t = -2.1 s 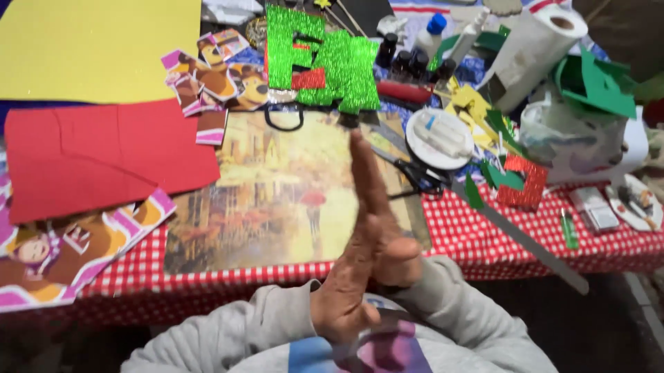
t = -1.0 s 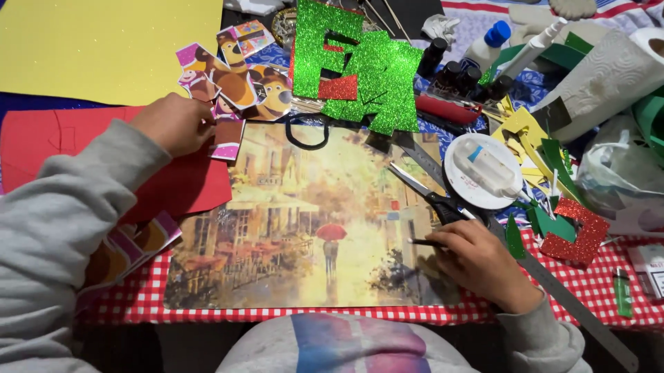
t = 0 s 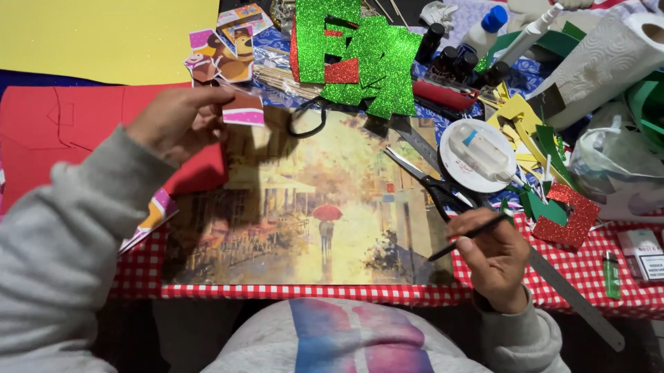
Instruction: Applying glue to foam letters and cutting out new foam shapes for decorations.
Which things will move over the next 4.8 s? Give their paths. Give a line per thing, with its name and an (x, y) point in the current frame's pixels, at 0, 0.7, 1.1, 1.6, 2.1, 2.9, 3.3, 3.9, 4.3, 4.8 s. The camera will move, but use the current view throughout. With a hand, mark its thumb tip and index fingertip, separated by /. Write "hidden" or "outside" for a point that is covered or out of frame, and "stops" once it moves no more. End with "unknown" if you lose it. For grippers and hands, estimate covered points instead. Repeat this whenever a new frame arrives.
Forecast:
red foam sheet with traced letter P: (93, 130) (93, 130) (108, 136) (125, 123) (160, 77) (285, 135) (345, 145) (360, 186) (342, 152) (262, 122)
black-handled scissors: (434, 186) (434, 186) (434, 186) (434, 186) (433, 187) (434, 230) (432, 242) (453, 258) stops
black pen: (467, 237) (387, 192) (424, 246) stops
cartoon-printed paper letter P: (226, 83) (319, 204) (318, 266) stops
cartoon-printed paper letter with two legs: (213, 50) (218, 83) stops
thin red foam strip: (78, 148) (78, 148) (78, 148) (127, 157) (166, 126) (309, 193) (358, 197) (356, 195) hidden hidden
left hand: (232, 92)/(227, 100) (292, 214)/(272, 218) (60, 158)/(24, 161) (51, 119)/(21, 113) (52, 74)/(49, 89) (222, 195)/(203, 179) (273, 200)/(259, 194) (301, 213)/(291, 206) (276, 209)/(262, 200) (217, 190)/(195, 174)
right hand: (461, 238)/(465, 228) (400, 194)/(402, 182) (457, 215)/(461, 197) (457, 211)/(461, 197) (457, 211)/(462, 196) (460, 248)/(460, 228) (433, 226)/(450, 216) (372, 213)/(378, 198) (436, 201)/(443, 190) (526, 197)/(526, 187)

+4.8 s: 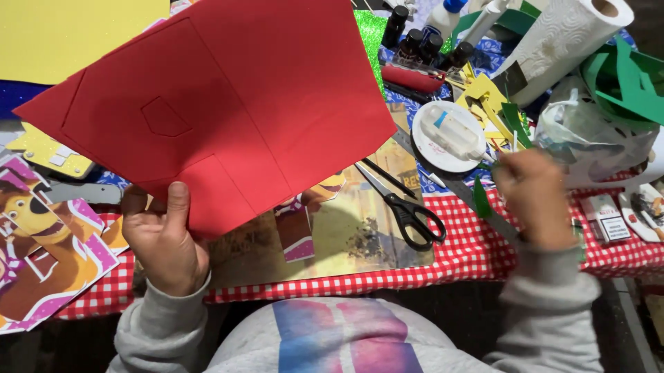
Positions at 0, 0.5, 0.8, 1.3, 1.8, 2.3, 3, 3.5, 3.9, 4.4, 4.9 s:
red foam sheet with traced letter P: (223, 109) (265, 120) (280, 120) (253, 102) (284, 118) (287, 122) (291, 123) stops
black-handled scissors: (403, 209) (404, 213) (408, 215) (379, 277) (357, 242) stops
left hand: (185, 184)/(159, 169) (208, 193)/(188, 181) (217, 190)/(205, 177) (204, 176)/(181, 160) (229, 192)/(212, 181) (231, 193)/(216, 185) stops
right hand: (494, 172)/(494, 163) (413, 235)/(419, 210) (427, 236)/(425, 208) (380, 317)/(368, 278) (370, 284)/(336, 261) (365, 283)/(338, 261) (363, 283)/(338, 260) stops

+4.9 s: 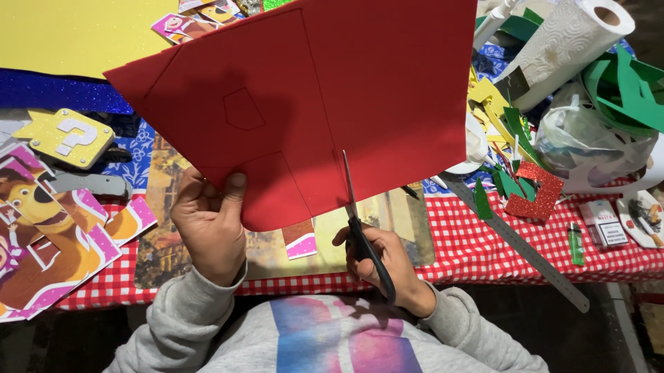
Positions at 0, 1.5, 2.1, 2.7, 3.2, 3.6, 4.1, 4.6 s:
red foam sheet with traced letter P: (303, 109) (330, 129) (324, 147) (317, 169) (310, 188) (312, 202) (313, 211) (320, 225)
black-handled scissors: (358, 231) (366, 229) (367, 228) (367, 225) (372, 222) (375, 220) (380, 217) (388, 209)
left hand: (242, 178)/(228, 168) (259, 190)/(250, 178) (265, 203)/(260, 193) (270, 212)/(266, 199) (276, 220)/(275, 201) (279, 228)/(280, 201) (282, 235)/(286, 208) (284, 241)/(290, 218)
right hand: (366, 267)/(339, 248) (342, 252)/(347, 253) (344, 250)/(341, 248) (346, 251)/(339, 239) (349, 245)/(343, 236) (351, 244)/(346, 238) (358, 236)/(355, 238) (365, 228)/(360, 231)

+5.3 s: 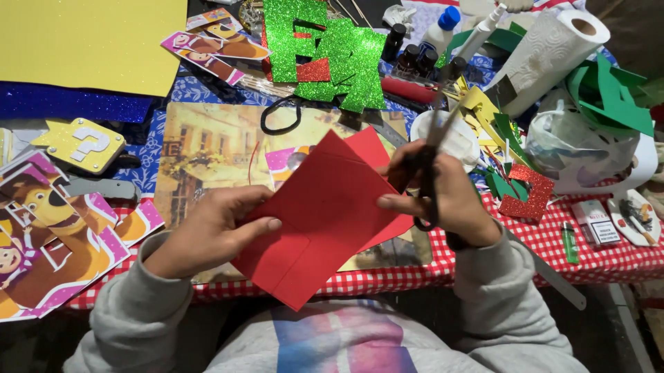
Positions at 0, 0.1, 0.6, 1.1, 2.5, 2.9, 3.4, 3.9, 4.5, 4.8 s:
red foam sheet with traced letter P: (316, 218) (314, 212) (285, 175) (227, 166) (231, 170) (232, 171) (243, 177) (256, 185) (234, 174) (235, 178)
black-handled scissors: (428, 161) (401, 181) (407, 176) (354, 229) (351, 224) (351, 224) (356, 224) (366, 230) (370, 219) (360, 226)
left hand: (272, 223)/(281, 206) (269, 222)/(280, 203) (301, 223)/(317, 228) (268, 206)/(283, 202) (272, 208)/(293, 210) (273, 209)/(293, 210) (281, 216)/(303, 223) (291, 223)/(312, 230) (269, 221)/(287, 236) (258, 226)/(266, 246)
right hand: (386, 203)/(396, 172) (378, 196)/(392, 173) (364, 198)/(382, 190) (359, 260)/(333, 245) (349, 256)/(334, 248) (340, 253)/(335, 251) (342, 251)/(339, 251) (341, 245)/(340, 243) (352, 248)/(349, 243) (345, 256)/(340, 241)

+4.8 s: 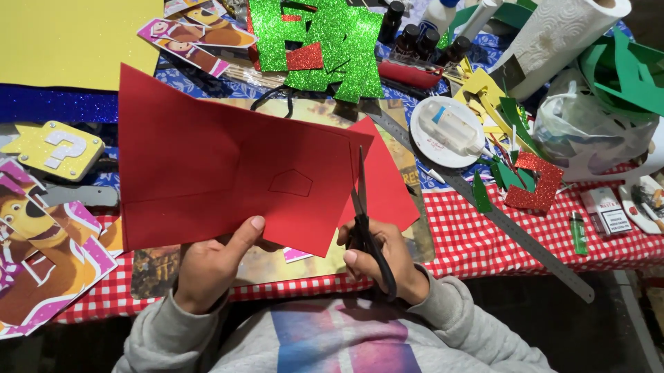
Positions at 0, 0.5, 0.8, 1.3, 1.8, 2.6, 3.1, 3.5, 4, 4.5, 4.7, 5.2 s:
red foam sheet with traced letter P: (230, 176) (242, 179) (244, 179) (245, 179) (252, 183) (199, 148) (213, 157) (241, 150) (242, 150) (241, 152) (243, 153) (250, 159)
black-handled scissors: (363, 223) (363, 220) (363, 221) (363, 216) (367, 216) (369, 218) (359, 238) (359, 230) stops
left hand: (256, 226)/(266, 246) (266, 228)/(278, 235) (268, 228)/(279, 233) (268, 229)/(280, 233) (273, 233)/(285, 230) (231, 216)/(229, 222) (236, 201)/(231, 199) (248, 198)/(244, 190) (249, 200)/(247, 188) (249, 200)/(246, 196) (251, 201)/(247, 192) (255, 206)/(254, 201)
right hand: (349, 254)/(342, 239) (347, 250)/(338, 232) (347, 250)/(338, 236) (345, 243)/(344, 246) (347, 240)/(341, 242) (354, 250)/(349, 242) (365, 279)/(347, 252) (370, 268)/(347, 251) (366, 265)/(345, 253) (353, 260)/(349, 256) stops

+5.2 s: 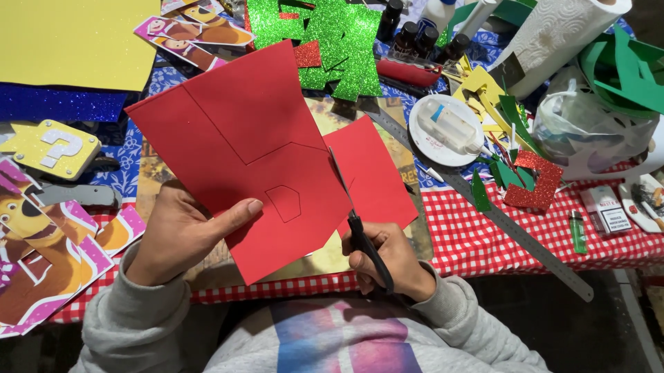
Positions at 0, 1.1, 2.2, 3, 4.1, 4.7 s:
red foam sheet with traced letter P: (247, 159) (252, 166) (271, 191) (271, 193) (269, 192) (292, 151)
left hand: (252, 206)/(251, 201) (255, 211)/(254, 202) (254, 221)/(255, 219) (251, 223)/(249, 223) (246, 223)/(245, 224) (274, 219)/(277, 208)
right hand: (355, 257)/(348, 256) (362, 264)/(344, 254) (354, 266)/(348, 258) (352, 268)/(346, 259) (347, 267)/(352, 264) (332, 251)/(340, 256)

